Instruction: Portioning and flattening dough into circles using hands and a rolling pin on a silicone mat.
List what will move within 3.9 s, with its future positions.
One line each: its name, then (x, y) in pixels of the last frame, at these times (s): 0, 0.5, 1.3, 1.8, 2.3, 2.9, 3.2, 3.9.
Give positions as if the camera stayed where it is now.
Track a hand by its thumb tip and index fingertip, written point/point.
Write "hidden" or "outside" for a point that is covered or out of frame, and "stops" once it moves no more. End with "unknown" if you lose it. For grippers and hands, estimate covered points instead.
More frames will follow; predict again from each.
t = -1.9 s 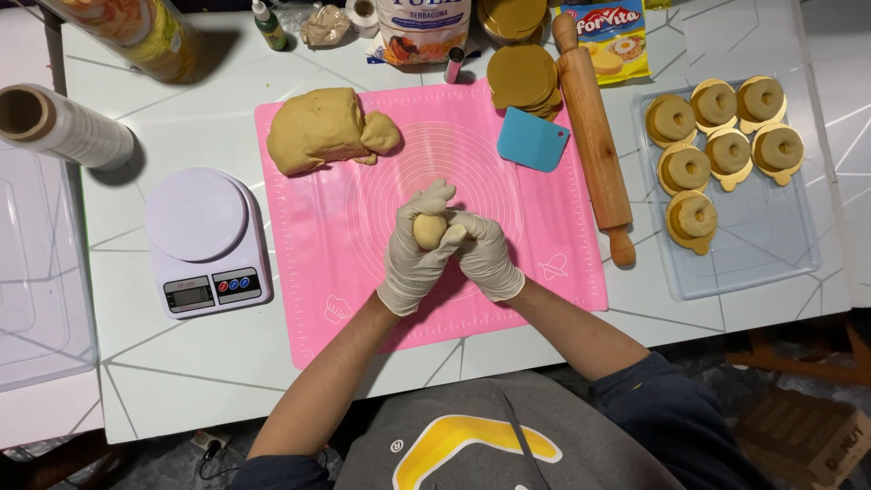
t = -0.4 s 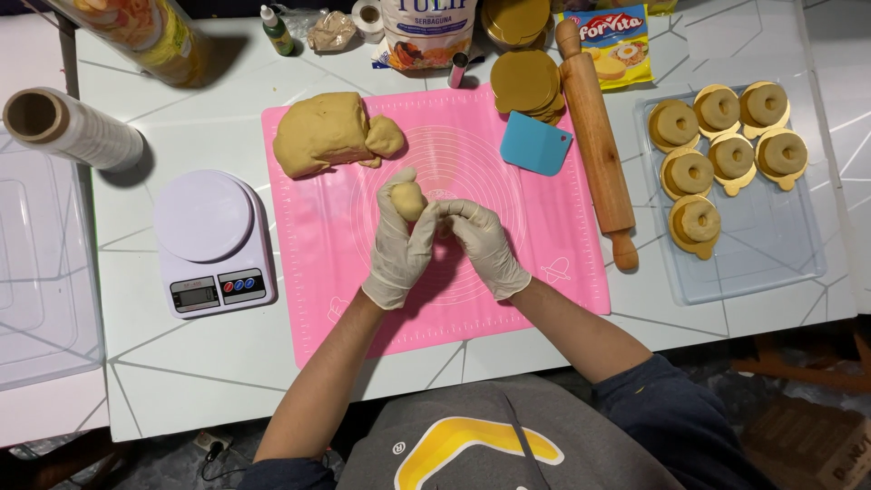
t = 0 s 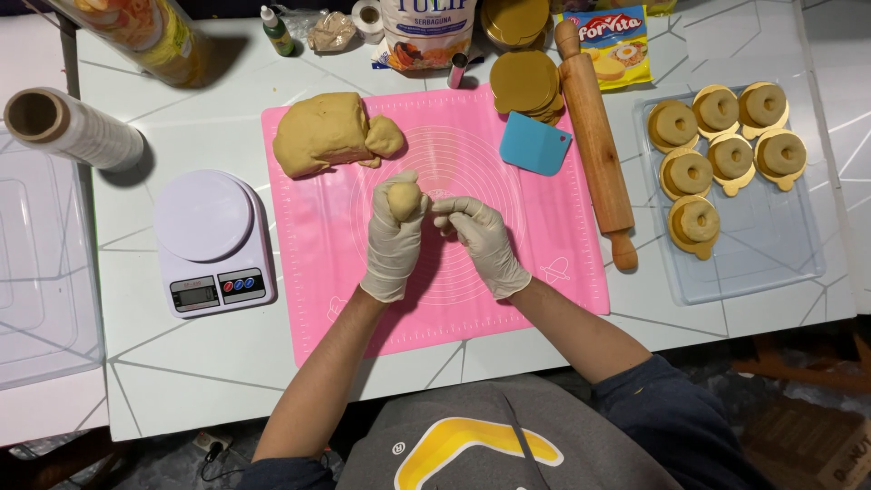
small piece of yellow dough: (404, 201) (404, 212) (401, 207) (428, 227) (467, 256) (445, 278) (474, 272) hidden
left hand: (424, 196)/(409, 174) (436, 199)/(419, 176) (415, 188)/(418, 176) (445, 214)/(429, 171) (439, 228)/(432, 170) (427, 231)/(397, 177) (472, 284)/(446, 211) (427, 221)/(402, 157)
right hand: (450, 216)/(434, 206) (454, 214)/(437, 205) (465, 204)/(451, 198) (463, 205)/(443, 161) (484, 235)/(449, 165) (468, 279)/(444, 204) (490, 242)/(464, 166) (467, 328)/(434, 234)

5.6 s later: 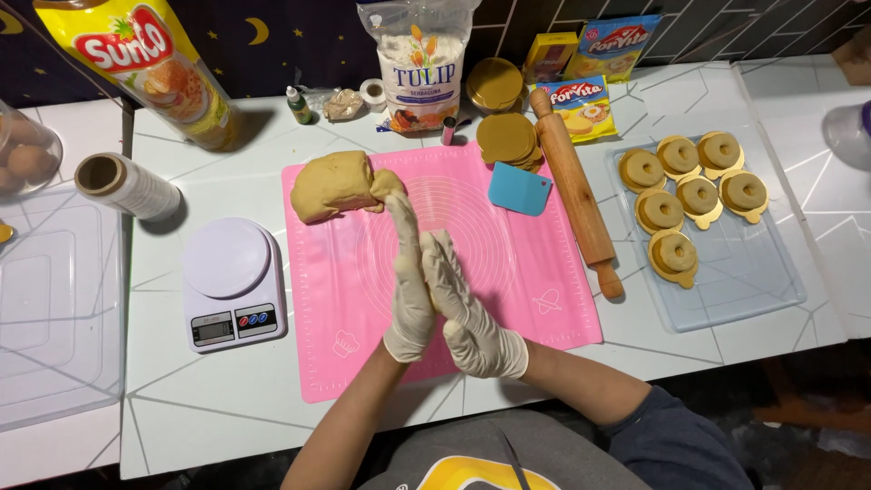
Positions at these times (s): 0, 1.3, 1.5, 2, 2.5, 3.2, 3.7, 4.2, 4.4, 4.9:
small piece of yellow dough: hidden (436, 288) (463, 282) (450, 293) (435, 294) (457, 289) (452, 288) (437, 290) (441, 284) (452, 279)
left hand: (391, 245)/(390, 202) (396, 244)/(393, 194) (462, 278)/(436, 220) (437, 289)/(424, 230) (415, 270)/(404, 210) (430, 281)/(421, 221) (437, 294)/(426, 229) (417, 267)/(410, 206) (416, 250)/(401, 198) (428, 257)/(421, 205)
right hand: (444, 317)/(425, 247) (454, 294)/(429, 238) (476, 255)/(450, 202) (454, 262)/(437, 213) (446, 293)/(430, 237) (464, 260)/(447, 208) (463, 252)/(443, 209) (439, 281)/(430, 235) (451, 286)/(434, 223) (460, 259)/(444, 202)

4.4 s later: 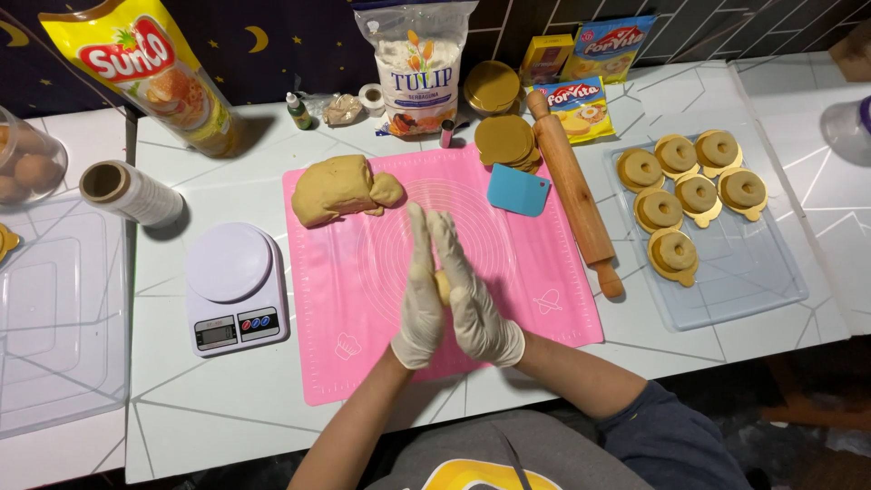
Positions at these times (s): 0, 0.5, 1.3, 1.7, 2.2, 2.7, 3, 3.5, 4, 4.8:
small piece of yellow dough: (442, 284) (453, 280) (444, 279) (435, 277) (441, 274) (450, 270) (454, 269) (435, 260) (440, 253) (433, 256)
left hand: (418, 251)/(403, 200) (430, 258)/(422, 207) (420, 258)/(415, 204) (398, 248)/(397, 191) (418, 254)/(416, 208) (425, 251)/(428, 212) (448, 259)/(452, 234) (423, 249)/(408, 225) (434, 271)/(426, 236) (432, 275)/(425, 241)
right hand: (452, 286)/(435, 225) (461, 259)/(445, 204) (443, 273)/(430, 228) (445, 285)/(428, 224) (449, 275)/(434, 216) (440, 259)/(427, 207) (460, 224)/(433, 201) (428, 281)/(429, 238) (431, 275)/(435, 231) (442, 277)/(428, 247)

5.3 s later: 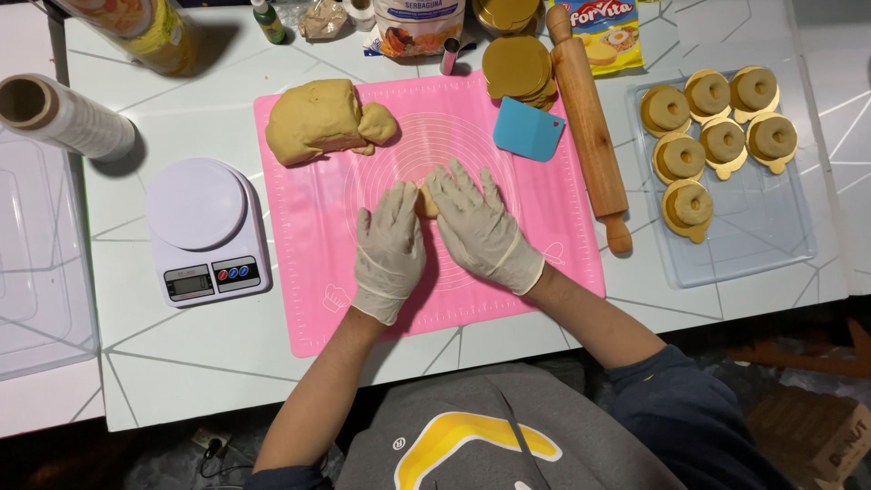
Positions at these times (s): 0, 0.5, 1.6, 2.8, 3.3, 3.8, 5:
left hand: (414, 222)/(414, 185) (404, 229)/(395, 189) (430, 235)/(426, 193) (400, 242)/(424, 199) (414, 243)/(429, 194) (430, 240)/(425, 194) (433, 233)/(430, 187)
right hand: (438, 223)/(427, 185) (426, 227)/(416, 187) (431, 221)/(426, 179) (425, 254)/(425, 205) (432, 252)/(434, 203) (423, 232)/(428, 186) (437, 233)/(450, 180)

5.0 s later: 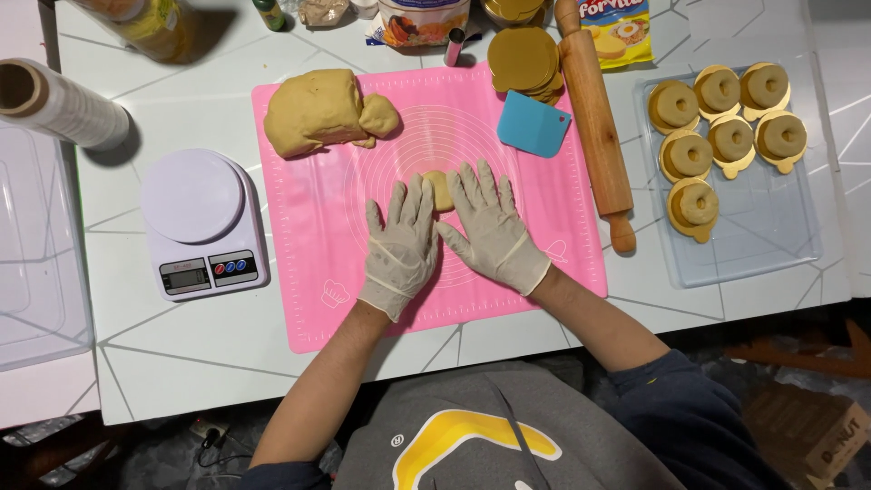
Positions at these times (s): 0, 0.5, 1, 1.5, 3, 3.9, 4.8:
left hand: (434, 230)/(432, 184) (443, 248)/(441, 196) (430, 239)/(436, 185) (409, 218)/(391, 172) (424, 229)/(428, 183) (429, 229)/(430, 193) (433, 234)/(443, 206)
right hand: (439, 230)/(452, 177) (440, 243)/(442, 192) (432, 252)/(433, 201) (418, 238)/(422, 187) (440, 253)/(437, 206) (432, 224)/(441, 181) (452, 240)/(461, 191)

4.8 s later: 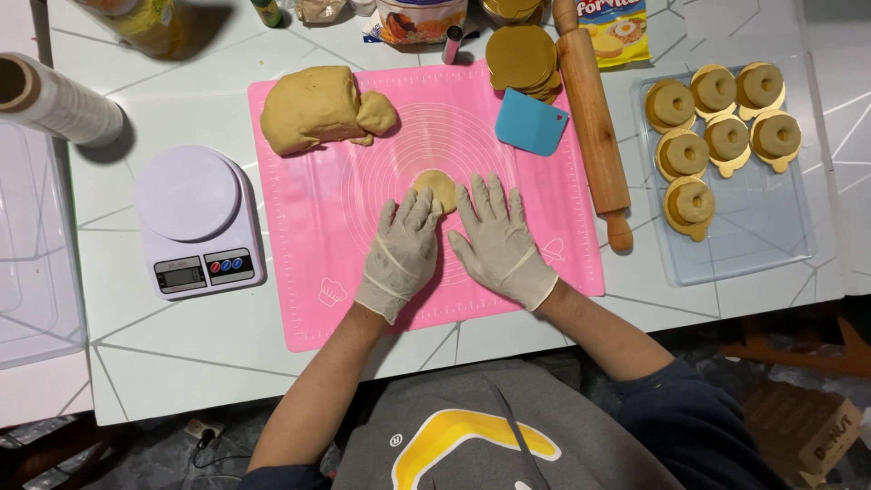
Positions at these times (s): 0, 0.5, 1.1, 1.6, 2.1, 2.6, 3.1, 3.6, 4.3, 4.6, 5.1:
left hand: (431, 232)/(441, 203) (421, 231)/(434, 207) (391, 214)/(397, 179) (389, 214)/(397, 179) (396, 219)/(402, 174) (416, 233)/(429, 185) (415, 233)/(425, 195) (414, 225)/(424, 192) (438, 232)/(444, 195) (423, 215)/(414, 174) (418, 211)/(401, 172)
right hand: (450, 237)/(459, 189) (430, 265)/(435, 208) (415, 251)/(419, 191) (412, 249)/(409, 184) (412, 267)/(415, 199) (427, 252)/(426, 197) (430, 219)/(426, 179) (437, 221)/(437, 179) (456, 203)/(452, 168) (454, 218)/(458, 175) (429, 208)/(427, 167)

